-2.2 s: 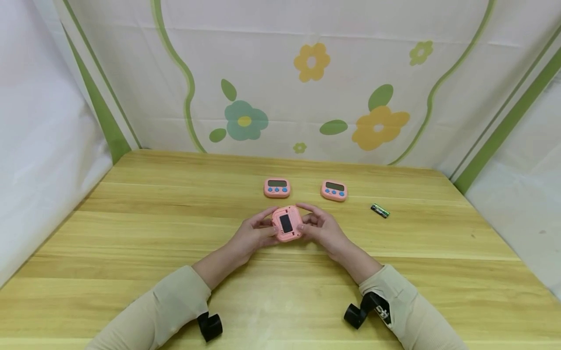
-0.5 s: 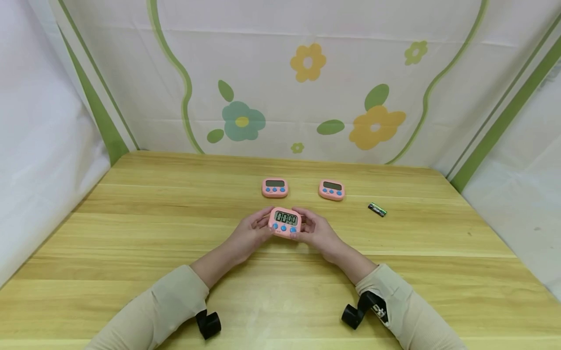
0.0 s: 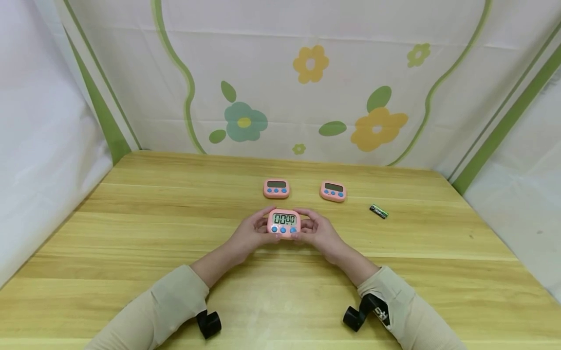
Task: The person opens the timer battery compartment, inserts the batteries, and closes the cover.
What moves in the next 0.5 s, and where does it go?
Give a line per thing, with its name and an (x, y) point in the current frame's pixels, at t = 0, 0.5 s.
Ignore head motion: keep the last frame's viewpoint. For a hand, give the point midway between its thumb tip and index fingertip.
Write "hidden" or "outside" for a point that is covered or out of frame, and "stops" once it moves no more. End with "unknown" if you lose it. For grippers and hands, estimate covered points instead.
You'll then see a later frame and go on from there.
left hand: (278, 223) (270, 214)

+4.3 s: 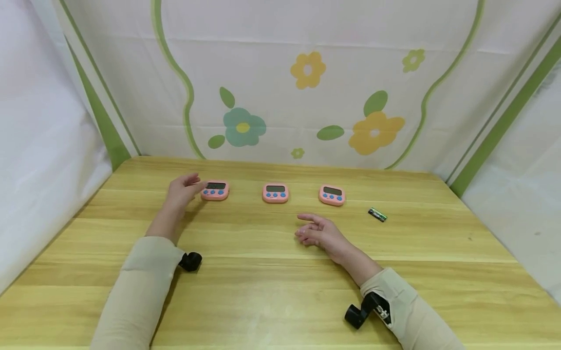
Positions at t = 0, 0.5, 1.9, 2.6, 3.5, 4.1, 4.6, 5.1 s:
pink digital timer: (275, 193) (275, 193) (276, 193) (276, 194) (280, 196) (286, 213) (289, 220) (287, 224)
left hand: (199, 178) (237, 171) (268, 190) (270, 192) (274, 195) (280, 213) (283, 220) (283, 224)

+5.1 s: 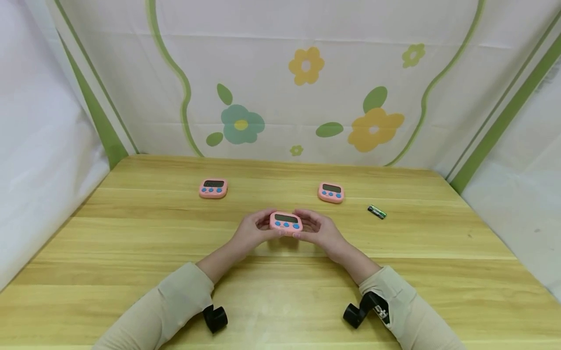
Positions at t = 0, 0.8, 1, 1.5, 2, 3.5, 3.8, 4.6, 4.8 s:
pink digital timer: (286, 222) (288, 218) (289, 219) (290, 227) (290, 232) (292, 236) (292, 237) (291, 232) (290, 231)
left hand: (281, 222) (279, 218) (278, 219) (282, 222) (286, 228) (287, 232) (287, 233) (285, 229) (284, 228)

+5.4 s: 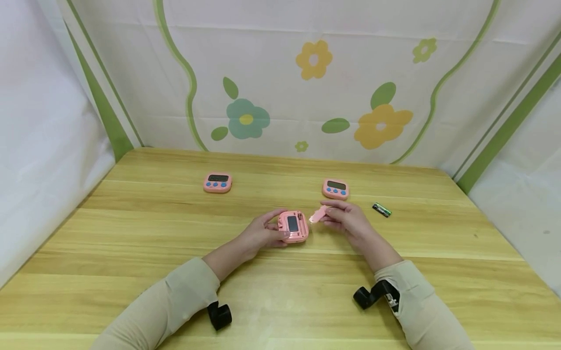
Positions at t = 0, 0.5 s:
pink battery cover: (318, 215) (335, 207)
right hand: (325, 207) (345, 204)

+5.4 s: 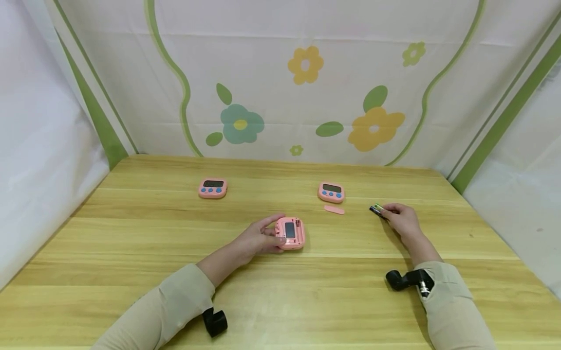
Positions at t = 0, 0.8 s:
right hand: (385, 210) (385, 198)

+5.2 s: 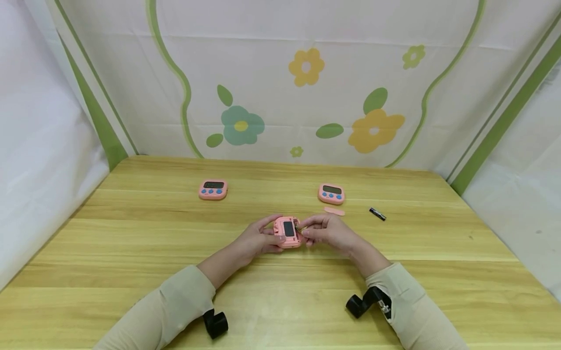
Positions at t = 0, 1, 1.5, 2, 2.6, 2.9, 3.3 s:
right hand: (301, 233) (297, 230) (297, 231) (297, 230) (305, 221) (324, 211) (341, 208)

